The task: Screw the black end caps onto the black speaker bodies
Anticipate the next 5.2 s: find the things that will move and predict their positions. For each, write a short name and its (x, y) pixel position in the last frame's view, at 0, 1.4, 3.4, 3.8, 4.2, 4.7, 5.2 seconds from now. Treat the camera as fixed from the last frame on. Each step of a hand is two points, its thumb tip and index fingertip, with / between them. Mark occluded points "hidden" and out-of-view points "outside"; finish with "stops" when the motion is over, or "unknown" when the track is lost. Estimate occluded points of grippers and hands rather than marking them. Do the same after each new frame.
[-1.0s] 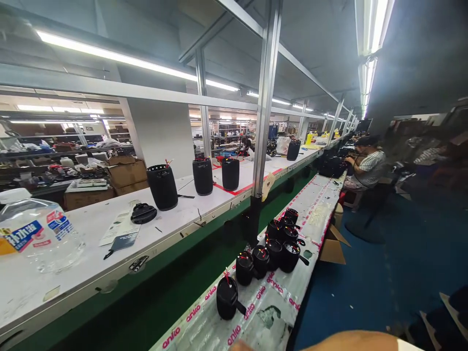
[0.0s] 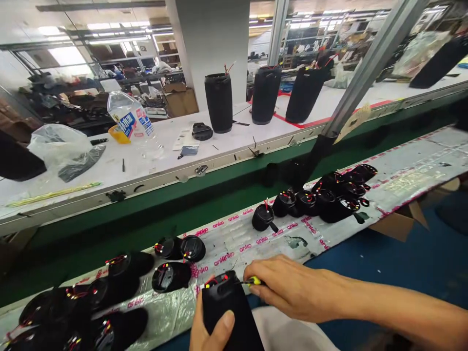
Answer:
black fabric-covered speaker body: hidden (231, 330) hidden (234, 332) (235, 338) (236, 343) (238, 341)
yellow and black utility knife: (257, 281) (257, 277) (256, 277) (255, 270) (263, 290) (264, 290) (254, 298)
right hand: (256, 288)/(251, 284) (240, 290)/(245, 280) (239, 284)/(239, 277) (253, 277)/(248, 277) (252, 295)/(249, 294) (263, 292)/(256, 295) (244, 309)/(247, 294)

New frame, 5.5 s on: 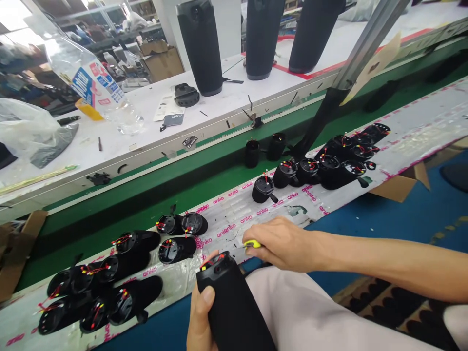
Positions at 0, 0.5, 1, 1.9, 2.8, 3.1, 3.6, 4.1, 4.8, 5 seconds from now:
black fabric-covered speaker body: (234, 305) (231, 307) (226, 304) (226, 312) (224, 308) (223, 306) (226, 308) (229, 309) (232, 304) (234, 303)
yellow and black utility knife: (254, 244) (246, 273) (243, 278) (242, 277) (240, 277) (243, 280) (240, 286) (228, 260) (247, 256) (254, 267)
left hand: (210, 278)/(212, 252) (213, 280)/(196, 263) (213, 274)/(188, 269) (201, 291)/(192, 264) (208, 281)/(187, 266) (210, 279)/(184, 269) unknown
right hand: (249, 258)/(248, 252) (237, 282)/(250, 278) (245, 276)/(246, 282) (230, 281)/(240, 272) (231, 281)/(239, 273) (252, 278)/(242, 283) (233, 282)/(236, 279) (215, 290)/(207, 263) (249, 258)/(244, 260) (256, 258)/(249, 263)

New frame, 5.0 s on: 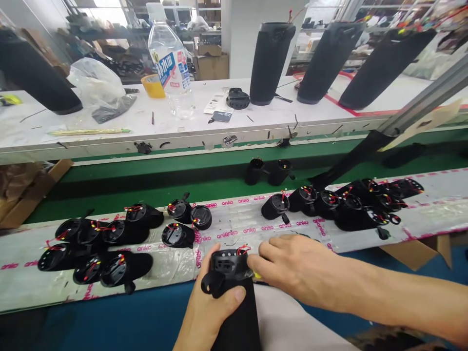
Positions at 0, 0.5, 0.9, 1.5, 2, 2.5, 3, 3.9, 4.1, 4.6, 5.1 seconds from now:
yellow and black utility knife: (262, 273) (277, 252) (285, 263) (281, 266) (262, 290) (276, 266) (273, 268) (282, 267) (278, 267) (262, 257) (258, 265)
left hand: (242, 283)/(219, 246) (243, 282)/(220, 248) (243, 279)/(219, 252) (242, 278)/(217, 251) (237, 272)/(214, 252) (237, 274)/(212, 247) (236, 272)/(212, 248) (240, 273)/(214, 250) (239, 274)/(215, 253) (229, 268)/(210, 250) (225, 265)/(211, 248)
right hand: (266, 265)/(258, 267) (268, 262)/(262, 266) (274, 271)/(260, 269) (276, 275)/(264, 278) (267, 277)/(259, 281) (266, 272)/(256, 273) (266, 272)/(258, 276) (268, 275)/(258, 277) (268, 277)/(258, 279) (260, 259)/(262, 264) (262, 260)/(258, 262)

